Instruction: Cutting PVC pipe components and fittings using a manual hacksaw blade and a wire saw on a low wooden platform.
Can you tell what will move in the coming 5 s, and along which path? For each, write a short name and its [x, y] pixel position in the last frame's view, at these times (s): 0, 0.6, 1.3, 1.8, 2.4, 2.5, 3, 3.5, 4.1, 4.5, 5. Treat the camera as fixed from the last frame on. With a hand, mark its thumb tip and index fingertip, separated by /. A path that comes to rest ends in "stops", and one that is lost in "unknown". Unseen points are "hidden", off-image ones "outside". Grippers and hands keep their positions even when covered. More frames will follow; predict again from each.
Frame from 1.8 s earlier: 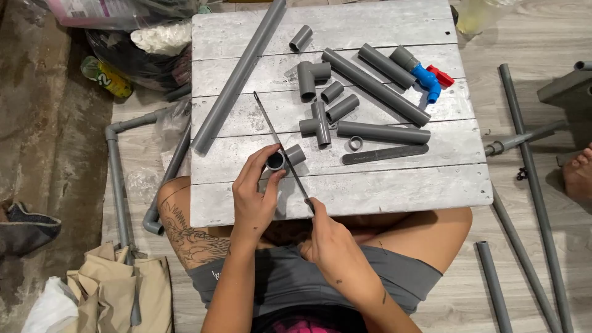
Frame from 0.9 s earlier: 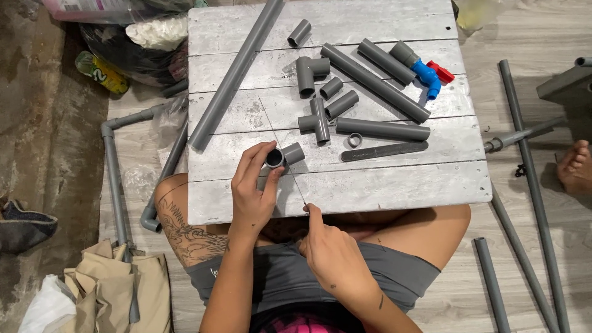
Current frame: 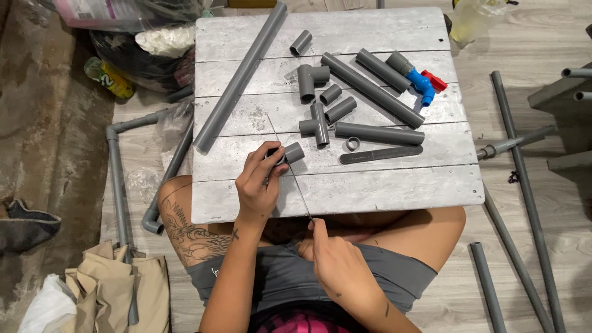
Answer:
hacksaw blade: [290, 169] [295, 179] [292, 169] [291, 165] [288, 158] [288, 160] [298, 176] [293, 159] [307, 181] [291, 152] [294, 158]
left hand: [281, 163]/[285, 148] [280, 161]/[283, 145] [279, 162]/[284, 145] [287, 173]/[290, 156] [287, 172]/[291, 156] [287, 172]/[290, 155] [286, 171]/[292, 156] [290, 171]/[297, 157] stops
right hand: [311, 250]/[319, 230] [322, 257]/[326, 230] [305, 247]/[322, 234] [319, 225]/[323, 221] [319, 220]/[319, 213] [318, 222]/[321, 217] [326, 237]/[330, 234] [319, 228]/[324, 224] [332, 246]/[336, 241] [316, 215]/[321, 212] [317, 217]/[324, 218]

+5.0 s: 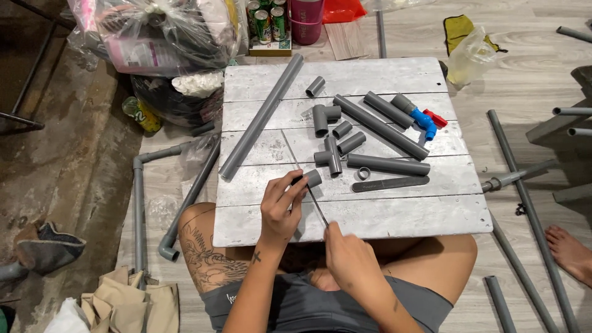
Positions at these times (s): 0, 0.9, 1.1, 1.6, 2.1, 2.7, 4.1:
hacksaw blade: [304, 179] [298, 171] [311, 197] [300, 173] [293, 159] [306, 179] [313, 195]
right hand: [326, 237]/[333, 238] [321, 232]/[325, 232] [330, 267]/[337, 263] [323, 239]/[327, 236] [317, 218]/[319, 214] [325, 240]/[331, 239] [337, 262]/[340, 257]

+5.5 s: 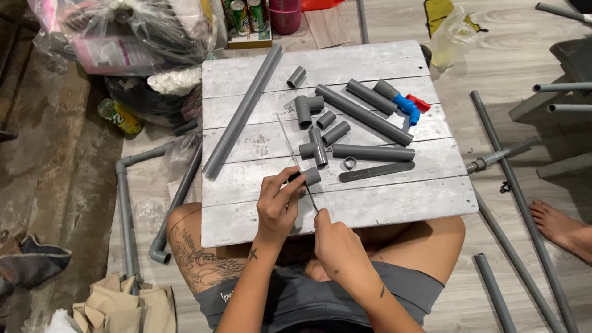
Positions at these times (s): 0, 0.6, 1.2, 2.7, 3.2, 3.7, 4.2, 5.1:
hacksaw blade: [297, 165] [293, 165] [294, 163] [297, 186] [275, 158] [296, 185] [287, 172] [296, 182]
gray PVC tee fitting: [304, 178] [302, 178] [302, 177] [292, 175] stops
left hand: [299, 187]/[305, 175] [301, 191]/[303, 177] [296, 189]/[302, 176] [290, 184]/[292, 174] [287, 185]/[290, 175] [288, 188]/[290, 174] [289, 181]/[291, 173] [288, 181]/[292, 173]
right hand: [318, 229]/[322, 230] [319, 228]/[324, 229] [317, 228]/[321, 227] [328, 248]/[333, 241] [308, 213]/[313, 211] [331, 249]/[334, 245] [320, 235]/[318, 238] [322, 255]/[330, 245]

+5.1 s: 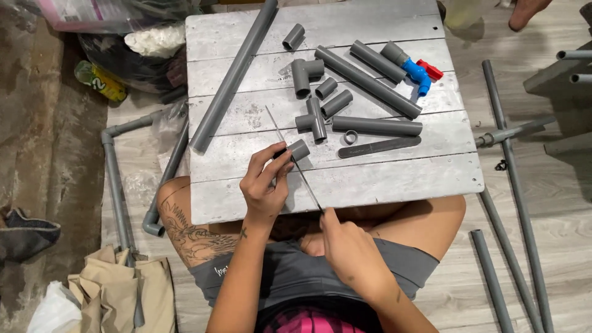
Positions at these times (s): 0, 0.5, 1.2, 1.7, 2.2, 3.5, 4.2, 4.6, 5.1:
hacksaw blade: [295, 161] [275, 130] [273, 127] [315, 190] [315, 182] [298, 165] [297, 166] [289, 149] [302, 171]
right hand: [323, 237]/[331, 227] [310, 198]/[309, 194] [306, 190]/[307, 186] [348, 254]/[351, 247] [352, 250]/[356, 251] [328, 230]/[328, 209] [331, 240]/[329, 224] [319, 225]/[322, 211] [337, 245]/[336, 231]

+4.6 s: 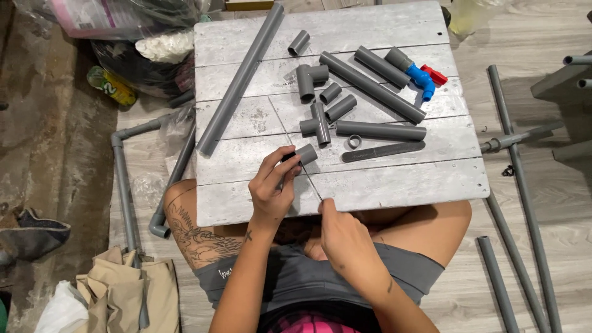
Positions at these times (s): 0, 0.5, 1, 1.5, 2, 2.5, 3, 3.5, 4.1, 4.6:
hacksaw blade: [296, 151] [308, 173] [306, 171] [281, 132] [283, 132] [307, 172] [308, 171] [289, 130] [283, 127] [311, 176]
right hand: [323, 227]/[327, 213] [342, 247]/[341, 234] [348, 238]/[340, 233] [320, 196]/[316, 192] [319, 196]/[317, 197] [343, 234]/[339, 231] [338, 238]/[342, 234] [315, 196]/[317, 194] [314, 188]/[314, 191] [341, 239]/[340, 236]

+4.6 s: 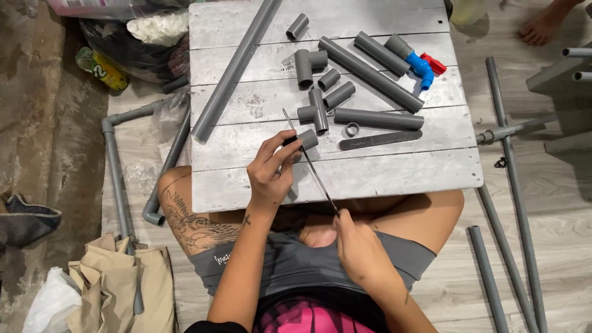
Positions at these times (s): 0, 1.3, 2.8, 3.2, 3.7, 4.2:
hacksaw blade: [311, 164] [312, 166] [319, 136] [311, 165] [290, 186] [309, 190]
left hand: [297, 148]/[303, 140] [297, 155]/[303, 144] [348, 216]/[355, 204] [331, 193]/[334, 200] [269, 161]/[270, 160] [231, 127]/[231, 123]
right hand: [340, 225]/[339, 223] [337, 234]/[341, 231] [342, 227]/[333, 233] [341, 231]/[336, 244] [334, 238]/[335, 252] [353, 237]/[352, 250]

